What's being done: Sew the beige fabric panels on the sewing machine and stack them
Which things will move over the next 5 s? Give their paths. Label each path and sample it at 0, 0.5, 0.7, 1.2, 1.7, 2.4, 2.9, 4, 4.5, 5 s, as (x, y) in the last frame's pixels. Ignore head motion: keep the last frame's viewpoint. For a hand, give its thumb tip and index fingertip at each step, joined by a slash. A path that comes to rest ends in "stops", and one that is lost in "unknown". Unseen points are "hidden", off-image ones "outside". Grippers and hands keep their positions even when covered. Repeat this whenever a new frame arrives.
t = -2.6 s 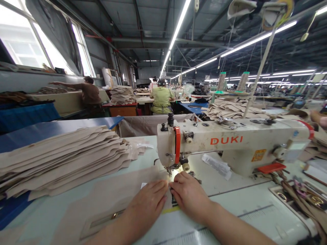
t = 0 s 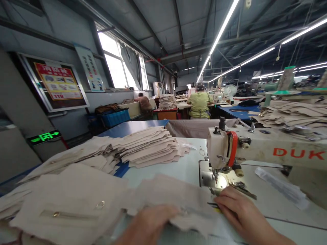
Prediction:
beige zippered fabric panel: (171, 203) (159, 162) (156, 150) (150, 127) stops
beige zippered fabric panel: (72, 204) (72, 204) (72, 204) (70, 204) (80, 196) (152, 195) (174, 196) (178, 177) stops
right hand: (219, 203)/(213, 208) (217, 202)/(211, 207) (218, 203)/(212, 208) (219, 208)/(213, 211) (218, 208)/(213, 211) (218, 202)/(213, 206) (216, 206)/(212, 209) (287, 185)/(281, 185) unknown

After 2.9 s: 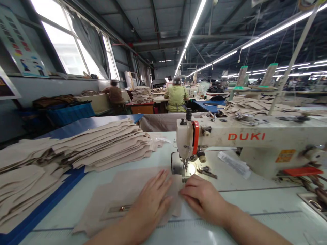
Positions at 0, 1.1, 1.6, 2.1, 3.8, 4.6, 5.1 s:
beige zippered fabric panel: (130, 201) (141, 178) stops
left hand: (171, 200)/(174, 181) (178, 191)/(177, 172) stops
right hand: (184, 196)/(180, 200) (239, 165)/(236, 165) unknown

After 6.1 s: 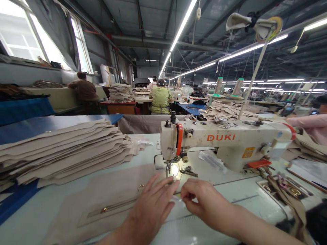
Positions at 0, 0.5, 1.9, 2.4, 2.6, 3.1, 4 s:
beige zippered fabric panel: (118, 204) (110, 204) (113, 199) (115, 197) (115, 198) (115, 199) (125, 187)
white label strip: (176, 199) (159, 180) (164, 180) (164, 182) (164, 183) (153, 181) (151, 171)
left hand: (170, 197)/(180, 187) (154, 178)/(158, 182) (162, 182)/(164, 186) (162, 183)/(164, 186) (163, 182)/(164, 186) (158, 192)/(165, 182) (165, 182)/(171, 173)
right hand: (189, 200)/(185, 204) (167, 204)/(161, 202) (168, 201)/(164, 206) (169, 197)/(166, 201) (169, 191)/(167, 191) (169, 190)/(167, 191) (172, 179)/(172, 181)

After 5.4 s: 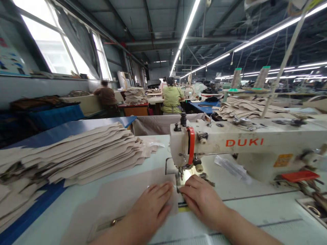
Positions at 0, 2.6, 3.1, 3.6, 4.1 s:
beige zippered fabric panel: (125, 210) (88, 135) stops
beige zippered fabric panel: hidden outside outside hidden (101, 222)
left hand: (168, 204)/(176, 189) outside unknown

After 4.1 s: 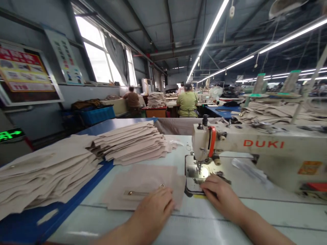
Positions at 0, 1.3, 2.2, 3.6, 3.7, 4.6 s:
beige zippered fabric panel: (143, 189) (159, 177) (159, 181) stops
white label strip: hidden (249, 168) (195, 172) (195, 178) (195, 178) (176, 172)
left hand: (172, 203)/(178, 200) (189, 187)/(189, 173) (185, 173)/(190, 174) (191, 179)/(195, 185) (191, 179)/(195, 184) (189, 184)/(196, 179)
right hand: (204, 188)/(200, 194) (257, 174)/(254, 178) (200, 178)/(198, 181) (197, 200)/(191, 198) (198, 200)/(191, 198) (200, 183)/(198, 183)

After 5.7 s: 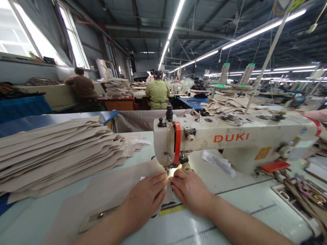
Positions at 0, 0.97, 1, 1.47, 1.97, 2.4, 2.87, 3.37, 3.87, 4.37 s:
beige zippered fabric panel: (110, 203) (108, 203) (104, 207) outside outside (6, 141) stops
white label strip: (144, 178) (164, 173) (163, 176) (140, 212) hidden hidden hidden hidden hidden hidden
left hand: (164, 189)/(170, 181) (159, 189)/(166, 180) (157, 192)/(165, 182) outside/(116, 227) outside (49, 141)/(47, 135) unknown
right hand: (172, 186)/(170, 186) (173, 186)/(173, 191) (173, 187)/(174, 192) (172, 197)/(170, 204) (169, 203)/(168, 210) (170, 199)/(168, 209) (170, 206)/(170, 213) unknown

